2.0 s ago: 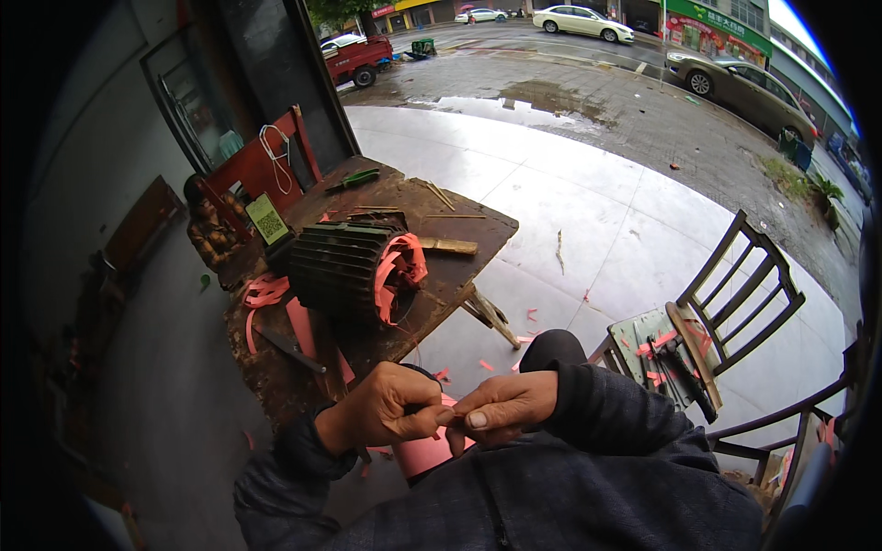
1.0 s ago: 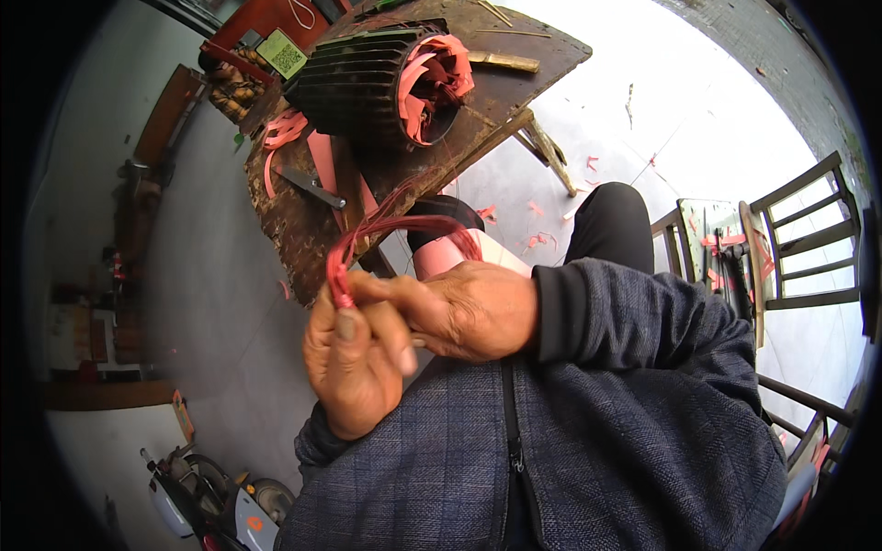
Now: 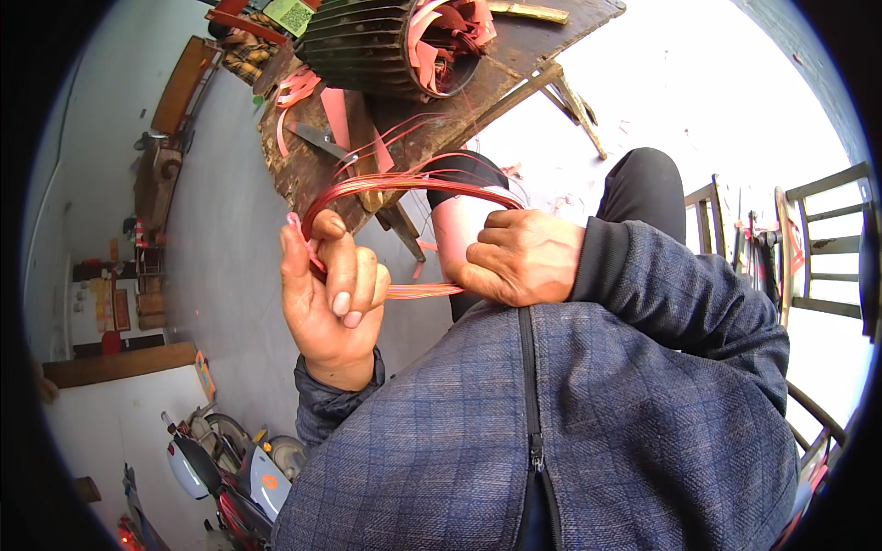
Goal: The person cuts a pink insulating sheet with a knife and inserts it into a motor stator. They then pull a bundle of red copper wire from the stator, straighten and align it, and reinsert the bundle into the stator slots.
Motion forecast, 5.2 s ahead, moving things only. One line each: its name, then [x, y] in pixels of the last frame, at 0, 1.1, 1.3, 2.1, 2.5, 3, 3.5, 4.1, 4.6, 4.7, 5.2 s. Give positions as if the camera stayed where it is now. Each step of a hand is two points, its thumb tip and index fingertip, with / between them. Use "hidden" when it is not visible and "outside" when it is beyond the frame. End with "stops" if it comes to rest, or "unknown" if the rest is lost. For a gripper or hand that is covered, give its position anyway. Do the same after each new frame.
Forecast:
red copper wire coil: [407, 183] [415, 167] [418, 172] [419, 148] [433, 131] [464, 126] [431, 149] [398, 186] [380, 163] [366, 157] [365, 113]
left hand: [283, 229]/[337, 224] [362, 160]/[416, 217] [356, 157]/[416, 222] [314, 156]/[364, 181] [334, 139]/[363, 168] [331, 143]/[358, 167] [294, 155]/[327, 177] [231, 214]/[271, 239] [210, 214]/[243, 232] [201, 219]/[230, 233] [199, 195]/[221, 202]
right hand: [488, 287]/[481, 268] [431, 183]/[437, 154] [445, 181]/[438, 155] [490, 169]/[481, 145] [494, 147]/[474, 113] [519, 137]/[524, 137] [552, 78]/[538, 61] [335, 149]/[326, 133] [423, 93]/[404, 69] [471, 117]/[457, 90] [485, 276]/[474, 273]

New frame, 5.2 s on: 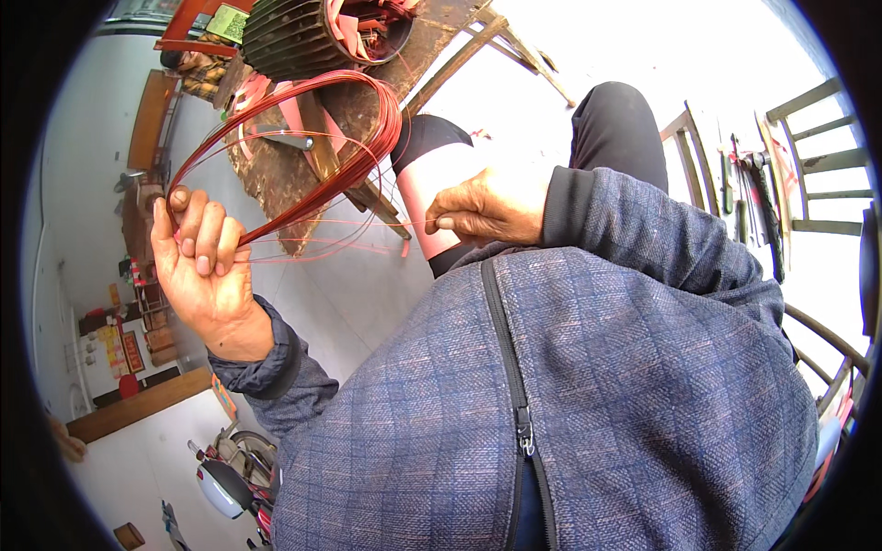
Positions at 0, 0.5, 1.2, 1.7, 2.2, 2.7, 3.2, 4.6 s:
red copper wire coil: [292, 91] [288, 99] [284, 99] [281, 105] [308, 104] [303, 102] [310, 113] [448, 79]
right hand: [447, 229]/[437, 230] [455, 231]/[448, 228] [470, 230]/[454, 223] [464, 148]/[431, 98] [416, 223]/[392, 167] [362, 251]/[360, 194] [438, 190]/[433, 181] [417, 214]/[394, 190]

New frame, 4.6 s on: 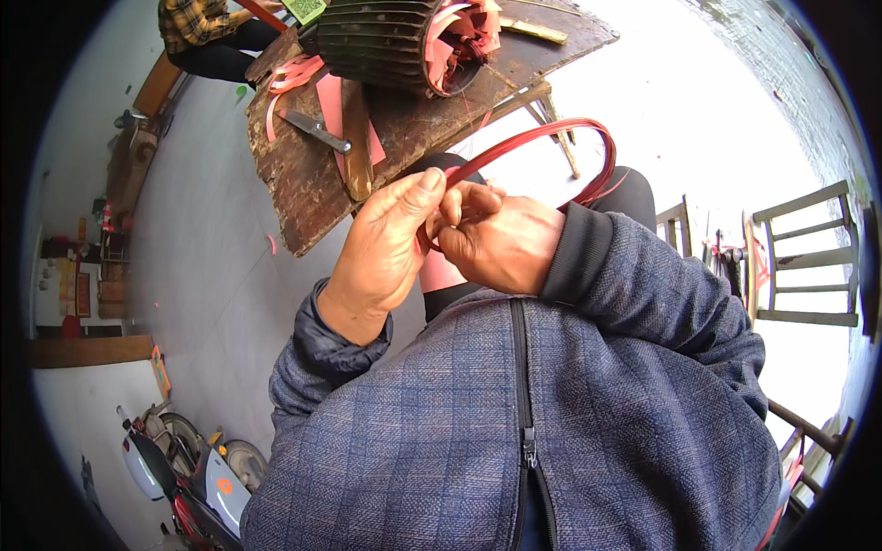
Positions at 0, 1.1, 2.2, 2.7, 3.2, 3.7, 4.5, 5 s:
red copper wire coil: [524, 138] [514, 116] [426, 203] [446, 175] [458, 133] [444, 157] [445, 144] [450, 135]
left hand: [425, 169]/[456, 209] [405, 112]/[487, 113] [326, 115]/[384, 71] [357, 92]/[400, 56] [340, 77]/[373, 56] [374, 78]/[383, 48] [378, 90]/[399, 60] [371, 90]/[393, 55]
right hand: [455, 247]/[439, 220] [465, 235]/[467, 231] [519, 248]/[492, 223] [537, 222]/[519, 227] [566, 181]/[541, 178] [506, 220]/[497, 195] [492, 231]/[487, 211] [525, 184]/[504, 166]

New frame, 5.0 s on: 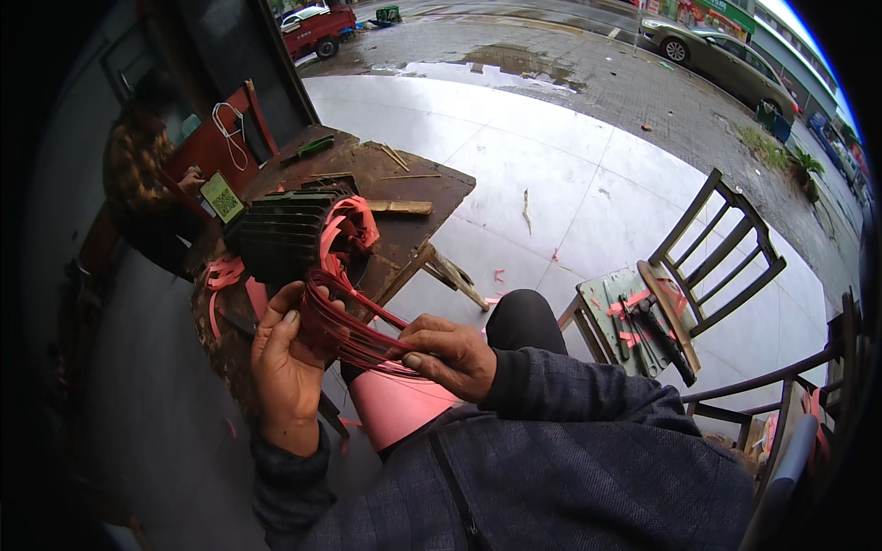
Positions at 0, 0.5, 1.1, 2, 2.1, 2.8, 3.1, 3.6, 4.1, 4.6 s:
red copper wire coil: [351, 337] [387, 308] [397, 308] [368, 308] [366, 306] [386, 296] [351, 302] [347, 282] [357, 292] [371, 311]
left hand: [291, 312]/[299, 281] [315, 298]/[351, 281] [332, 330]/[364, 288] [321, 321]/[331, 344] [318, 319]/[328, 341] [296, 324]/[334, 324] [249, 317]/[280, 305] [293, 303]/[337, 290] [292, 310]/[332, 310] [307, 322]/[338, 329]
right hand: [412, 358]/[394, 349] [370, 389]/[371, 384] [384, 406]/[378, 390] [417, 354]/[425, 348] [416, 355]/[424, 349] [362, 387]/[371, 378] [410, 379]/[395, 367] [367, 375]/[356, 363] [408, 363]/[395, 355] [419, 364]/[428, 362]

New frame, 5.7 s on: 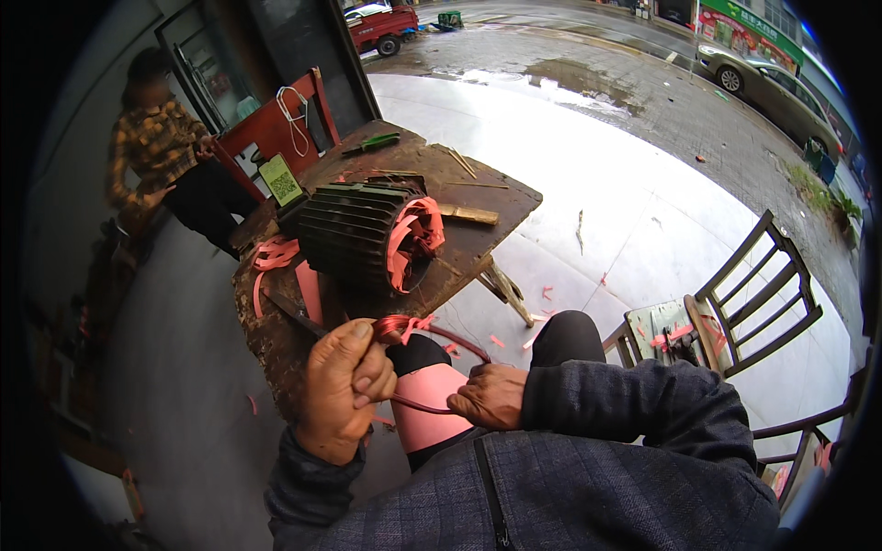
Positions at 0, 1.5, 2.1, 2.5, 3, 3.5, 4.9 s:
red copper wire coil: [425, 328] [429, 306] [412, 386] [418, 393] [419, 383] [419, 379] [443, 383]
left hand: [373, 327]/[392, 345] [342, 311]/[368, 295] [340, 321]/[359, 305] [352, 312]/[370, 320] [337, 321]/[362, 304] [344, 311]/[362, 307] [364, 303]/[397, 334]
right hand: [460, 410]/[470, 404] [430, 381]/[433, 376] [400, 328]/[387, 303] [398, 324]/[392, 311] [390, 314]/[396, 312] [389, 315]/[380, 301] [408, 274]/[405, 276]

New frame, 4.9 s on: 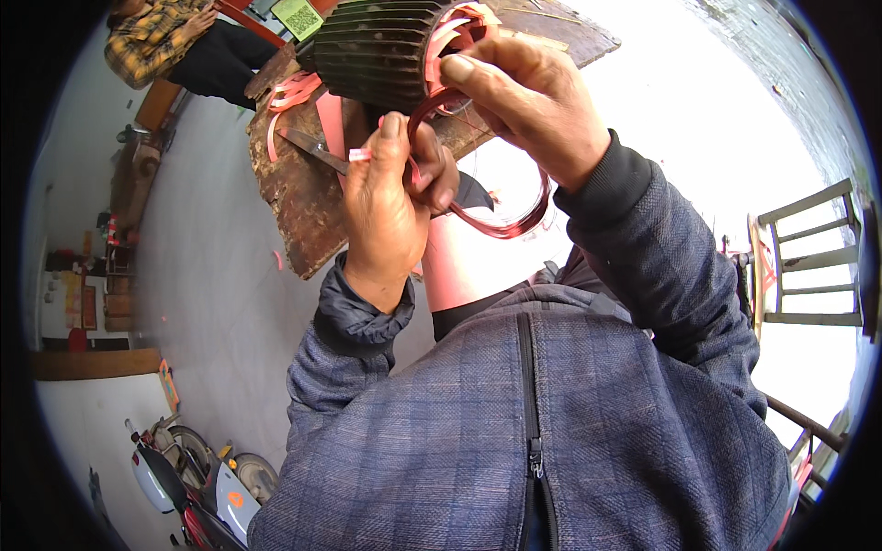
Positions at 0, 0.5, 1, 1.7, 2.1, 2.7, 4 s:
red copper wire coil: [489, 229] [441, 141] [477, 229] [492, 245] [512, 190] [506, 187] [483, 173]
left hand: [385, 109]/[431, 155] [427, 165]/[464, 178] [396, 130]/[428, 165] [450, 168]/[475, 218] [443, 194]/[478, 220] [416, 177]/[461, 214] [427, 143]/[451, 189]
right hand: [453, 70]/[447, 78] [469, 20]/[452, 10] [453, 146]/[414, 115] [492, 205]/[468, 162] [562, 193]/[550, 165] [563, 186]/[550, 148] [509, 181]/[488, 136]

